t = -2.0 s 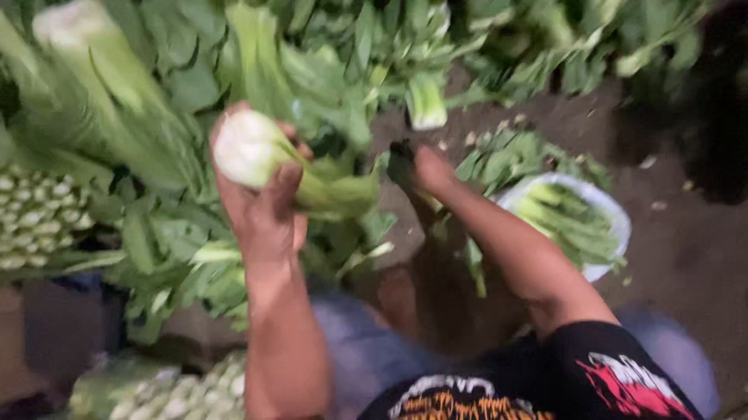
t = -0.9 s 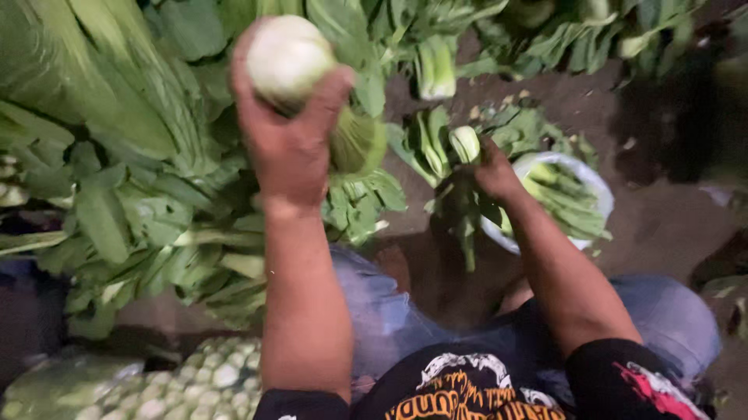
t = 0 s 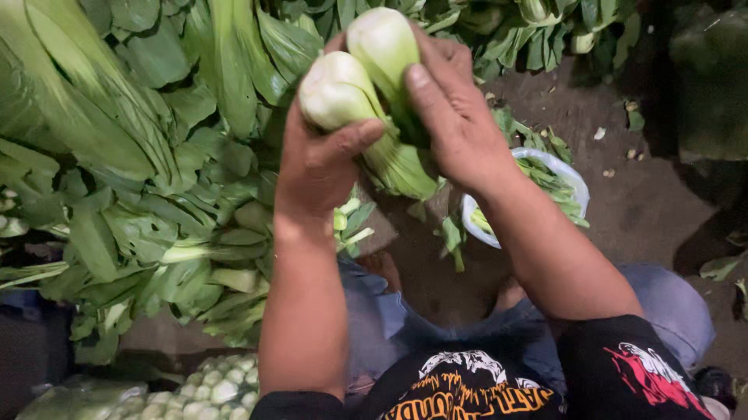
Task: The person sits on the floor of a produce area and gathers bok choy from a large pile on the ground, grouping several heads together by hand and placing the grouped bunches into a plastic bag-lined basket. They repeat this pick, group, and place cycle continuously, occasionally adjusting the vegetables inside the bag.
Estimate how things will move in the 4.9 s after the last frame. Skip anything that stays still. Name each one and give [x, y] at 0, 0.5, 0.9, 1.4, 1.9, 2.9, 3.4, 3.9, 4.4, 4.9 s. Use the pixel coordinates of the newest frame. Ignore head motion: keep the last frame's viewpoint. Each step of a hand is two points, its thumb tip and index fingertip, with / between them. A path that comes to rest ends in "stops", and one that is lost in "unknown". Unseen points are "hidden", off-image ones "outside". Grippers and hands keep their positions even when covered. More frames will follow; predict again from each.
bunch of bok choy: [374, 103] [234, 89] [324, 114] [182, 165] [222, 143] [370, 77] [282, 76] [261, 67] [333, 42] [258, 47]
left hand: [371, 127]/[349, 44] [209, 118]/[146, 43] [331, 129]/[263, 56] [147, 178]/[120, 119] [225, 155]/[152, 89] [382, 94]/[318, 13] [235, 64]/outside [218, 91]/outside [326, 70]/outside [231, 40]/outside
right hand: [425, 83]/[406, 42] [435, 157]/[449, 132] [421, 125]/[423, 84] [344, 199]/[336, 174] [414, 204]/[401, 177] [402, 89]/outside outside outside [359, 21]/outside outside

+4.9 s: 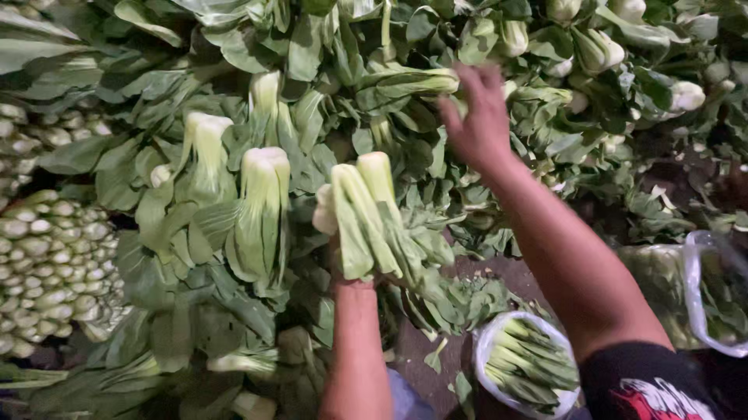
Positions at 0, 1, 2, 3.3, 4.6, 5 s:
bunch of bok choy: [368, 222] [334, 232] [448, 232] [493, 251] [394, 298] [384, 354]
left hand: [366, 216]/[355, 177] [314, 208]/[318, 178] [433, 243]/[402, 175] [480, 259]/[473, 222] [392, 302]/[384, 278] [369, 333]/[361, 311]
right hand: [440, 108]/[442, 86] [381, 139]/[398, 106] [477, 236]/[508, 177] [528, 252]/[565, 210] [503, 190]/[510, 160] [482, 170]/[482, 154]

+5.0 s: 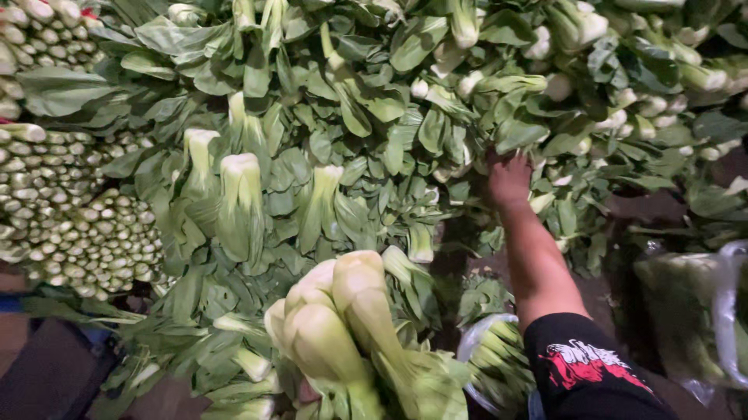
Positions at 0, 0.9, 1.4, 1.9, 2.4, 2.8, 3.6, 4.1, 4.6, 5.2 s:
bunch of bok choy: [356, 338] [310, 326] [305, 345] [294, 366] [289, 371] hidden hidden hidden [488, 303] [521, 304]
left hand: [340, 318]/[344, 297] [315, 353]/[317, 325] [304, 368]/[305, 342] [331, 337]/[331, 312] [334, 331]/[333, 306] unknown
right hand: [485, 164]/[487, 146] [423, 306]/[425, 274] [412, 311]/[418, 265] [397, 273]/[417, 265] [387, 269]/[399, 272] [382, 271]/[408, 269] [413, 265]/[428, 239] [505, 307]/[543, 221] [551, 299]/[587, 233] [579, 317]/[604, 250]

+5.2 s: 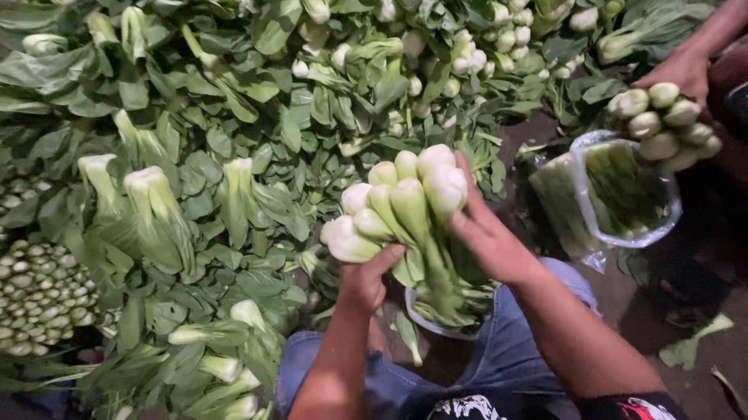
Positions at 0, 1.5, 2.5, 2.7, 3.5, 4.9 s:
bunch of bok choy: [409, 224] [489, 285] [440, 299] [444, 305] stops
left hand: [400, 248]/[391, 214] [441, 324]/[445, 305] [418, 315]/[415, 308] [420, 311]/[413, 293] [432, 279]/[432, 276] [427, 272]/[427, 268]
right hand: [445, 217]/[453, 160] [477, 318]/[498, 272] [445, 333]/[452, 276] [448, 332]/[440, 272] [452, 289]/[446, 263] [435, 292]/[440, 265]

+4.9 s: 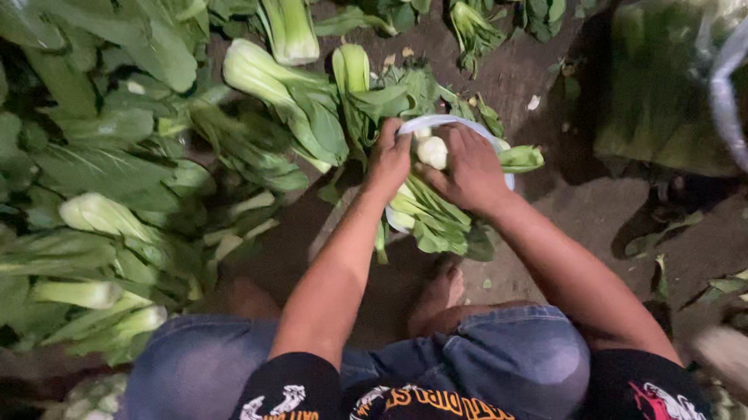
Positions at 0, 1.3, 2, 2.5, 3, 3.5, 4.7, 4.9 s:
bunch of bok choy: [438, 192] [446, 173] [448, 177] [438, 174] [435, 186] [433, 187] [425, 199] [428, 196]
left hand: [406, 132]/[403, 123] [391, 197]/[378, 178] [389, 210]/[382, 192] [403, 158]/[386, 121] [401, 118]/[409, 107] [409, 113]/[405, 105] [399, 128]/[401, 123] [405, 128]/[405, 116]
right hand: [423, 170]/[437, 130] [414, 220]/[412, 186] [418, 232]/[407, 193] [430, 198]/[436, 169] [427, 161]/[433, 128] [423, 176]/[422, 136] [407, 163]/[411, 139] [415, 164]/[418, 133]

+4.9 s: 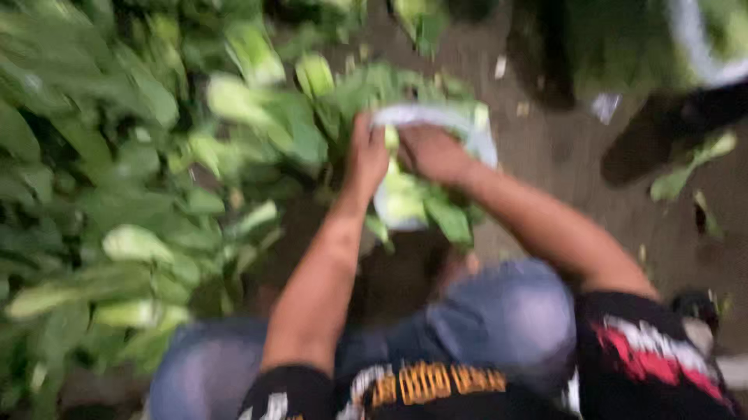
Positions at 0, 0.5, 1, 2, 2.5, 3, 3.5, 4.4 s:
bunch of bok choy: [421, 181] [432, 170] [435, 186] [428, 189] [435, 188] [436, 187] [460, 176] [448, 178]
clear plastic bag of bok choy: [435, 166] [435, 163] [442, 172] [428, 173] [443, 172] [442, 177] [474, 178] [468, 176]
single bok choy head: [327, 91] [327, 91] [327, 91] [327, 91] [327, 91] [327, 91] [327, 91] [261, 147]
left hand: [381, 120]/[381, 110] [382, 120]/[376, 111] [398, 148]/[373, 118] [383, 207]/[374, 195] [385, 216]/[384, 210] [397, 200]/[386, 181] [443, 125]/[414, 87] [205, 157]/[163, 109]
right hand: [398, 151]/[395, 122] [474, 131]/[472, 110] [506, 176]/[526, 154] [454, 185]/[465, 157] [521, 183]/[520, 155] [425, 144]/[420, 112] [521, 156]/[552, 124] [240, 162]/[237, 97]

